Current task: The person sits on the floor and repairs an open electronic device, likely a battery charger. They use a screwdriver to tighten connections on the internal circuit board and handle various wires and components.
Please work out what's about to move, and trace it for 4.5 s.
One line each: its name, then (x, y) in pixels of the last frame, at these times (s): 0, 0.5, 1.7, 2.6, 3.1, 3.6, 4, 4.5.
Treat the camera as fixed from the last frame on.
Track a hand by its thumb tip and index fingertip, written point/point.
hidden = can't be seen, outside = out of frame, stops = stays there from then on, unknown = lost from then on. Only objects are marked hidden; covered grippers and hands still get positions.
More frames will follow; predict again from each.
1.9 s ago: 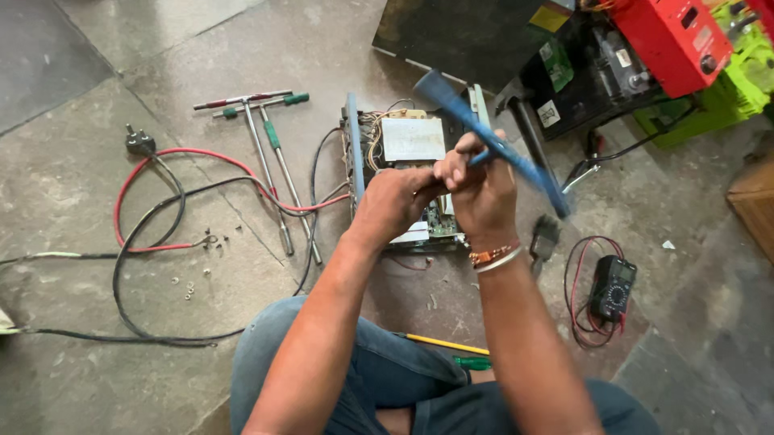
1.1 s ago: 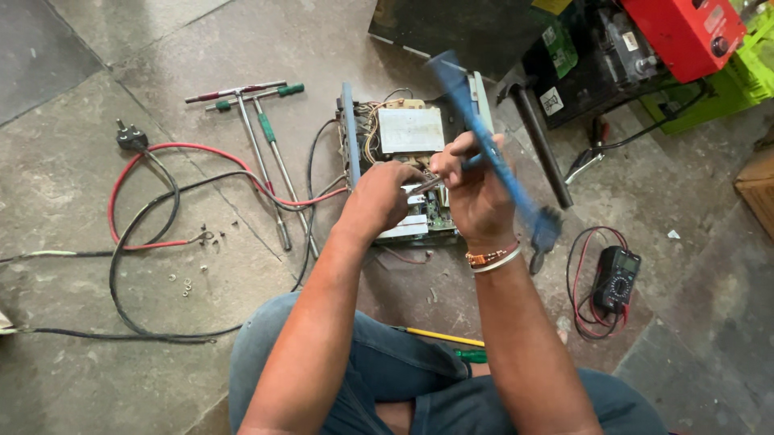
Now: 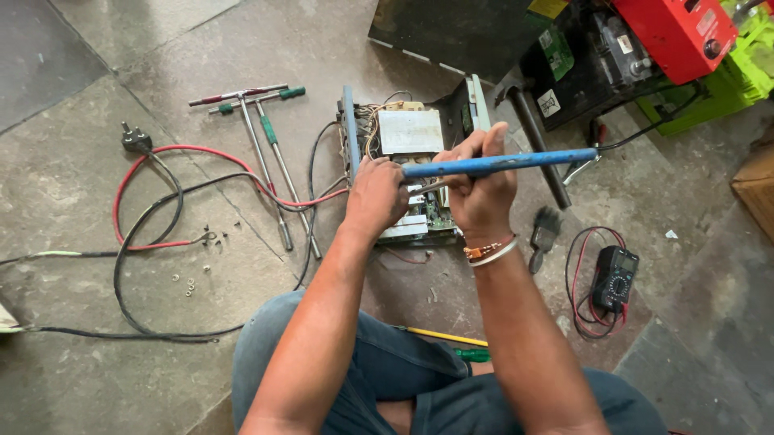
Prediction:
blue T-handle socket wrench: (472, 173) (521, 310) (440, 308) (436, 308) stops
left hand: (399, 187)/(402, 180) (400, 191)/(404, 183) (408, 197)/(402, 189) (406, 198)/(411, 188) (407, 196)/(401, 183) (410, 192)/(403, 183) (383, 153)/(386, 154) (400, 196)/(399, 179)
right hand: (508, 127)/(471, 166) (504, 268)/(501, 303) (429, 285)/(433, 299) stops

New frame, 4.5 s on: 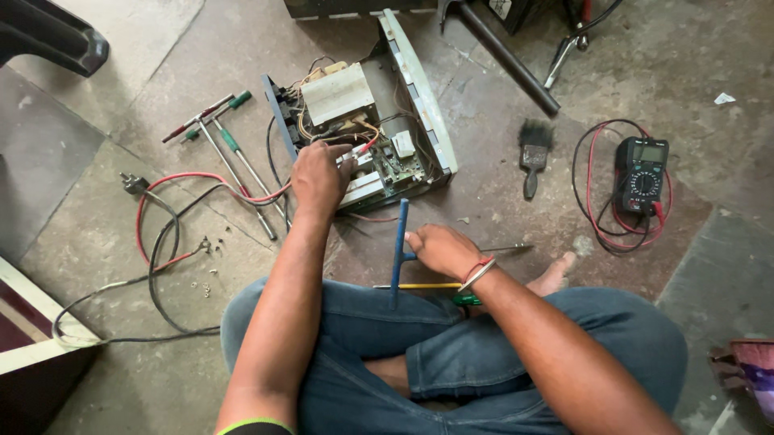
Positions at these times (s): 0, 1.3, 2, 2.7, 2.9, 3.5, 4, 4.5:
left hand: (354, 162)/(348, 147) (196, 253)/(192, 248) (160, 296)/(156, 282) (162, 281)/(143, 275) (183, 234)/(181, 223) (365, 165)/(364, 151) (362, 158)/(354, 150) (359, 154)/(352, 150)

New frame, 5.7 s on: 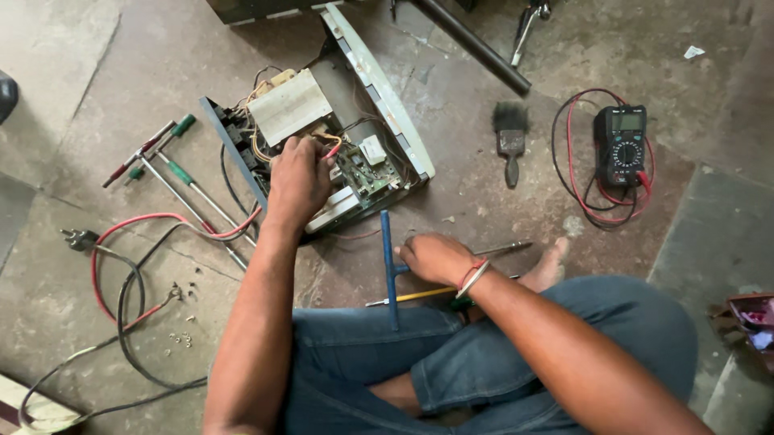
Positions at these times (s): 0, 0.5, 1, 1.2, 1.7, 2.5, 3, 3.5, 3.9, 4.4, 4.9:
blue T-handle socket wrench: (416, 266) (415, 270) (412, 273) (413, 274) (425, 265) (443, 262) stops
small metal bolt: hidden hidden hidden hidden hidden hidden hidden hidden hidden (419, 238) (401, 238)
left hand: (330, 160)/(321, 152) (335, 160)/(304, 96) (329, 160)/(316, 135) (325, 156)/(308, 133) (282, 185)/(284, 168) (298, 205)/(303, 172) (293, 196)/(293, 171) (290, 197)/(294, 180) (284, 192)/(294, 177) (282, 190)/(290, 174) (293, 182)/(287, 175)
right hand: (399, 250)/(412, 257) (397, 255)/(412, 262) (395, 257)/(410, 263) (395, 258)/(411, 266) (409, 255)/(424, 257) (408, 256)/(422, 249) (315, 180)/(326, 173) (323, 172)/(333, 176) (346, 160)/(348, 160) (422, 236)/(427, 240) (403, 235)/(412, 231)

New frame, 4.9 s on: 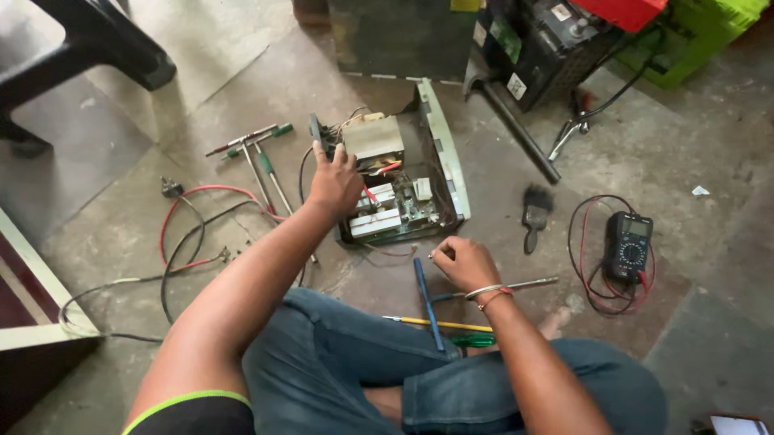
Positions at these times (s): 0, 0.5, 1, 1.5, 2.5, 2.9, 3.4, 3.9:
left hand: (355, 185)/(350, 180) (350, 192)/(350, 189) (358, 196)/(361, 176) (353, 186)/(355, 172) (350, 195)/(344, 186) (355, 188)/(342, 190) (368, 185)/(350, 186) (374, 178)/(357, 180)

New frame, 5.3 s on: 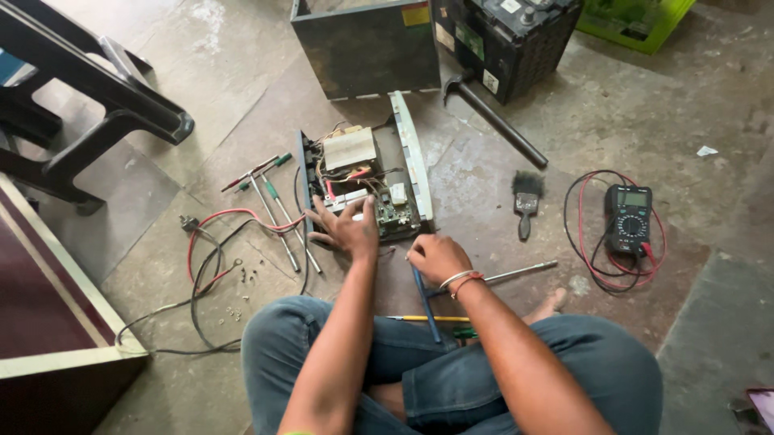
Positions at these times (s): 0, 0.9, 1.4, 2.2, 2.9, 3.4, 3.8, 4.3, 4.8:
blue T-handle socket wrench: (447, 289) (447, 289) (447, 289) (447, 289) (447, 289) (447, 289) (447, 289) (447, 289) (466, 286)
small metal bolt: (408, 255) (393, 235) (394, 238) (396, 241) (399, 243) (392, 244) hidden hidden hidden
left hand: (372, 197)/(362, 197) (382, 243)/(388, 232) (384, 245)/(391, 233) (386, 244)/(395, 235) (393, 243)/(402, 236) (376, 241)/(386, 236) (240, 277)/(236, 273) (245, 284)/(239, 278) (253, 343)/(269, 353)
right hand: (409, 254)/(416, 254) (401, 237)/(399, 235) (403, 239)/(401, 234) (404, 240)/(401, 236) (405, 241)/(402, 235) (402, 251)/(401, 242) (402, 259)/(404, 252) (413, 258)/(418, 251) (466, 287)/(460, 281)

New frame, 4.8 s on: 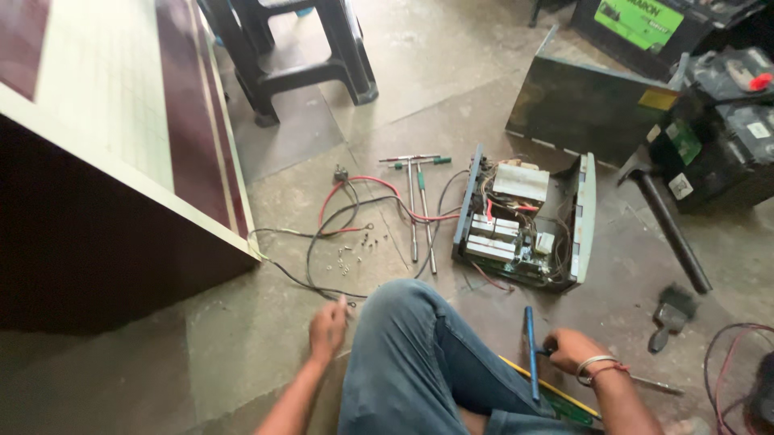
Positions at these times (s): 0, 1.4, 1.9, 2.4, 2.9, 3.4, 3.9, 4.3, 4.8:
blue T-handle socket wrench: (556, 355) (570, 375) (545, 354) stops
open inverter chassis with transformer and circuit board: (524, 217) (524, 217) (524, 217) (542, 212) (530, 229) (532, 228) (532, 228) (532, 228) (536, 224)
left hand: (342, 300)/(347, 316) (335, 320)/(331, 303) (479, 224)/(473, 212) (485, 242)/(473, 228) (482, 259)/(472, 248) (474, 225)/(465, 218) (478, 181)/(475, 165) (444, 157)/(443, 150) (488, 264)/(476, 210)
right hand: (556, 356)/(548, 347) (558, 381)/(551, 374) (522, 354)/(523, 353) (590, 260)/(612, 250) (580, 291)/(599, 287) (568, 283)/(573, 291) (522, 312)/(520, 303) (488, 317)/(500, 309) (484, 332)/(488, 336)

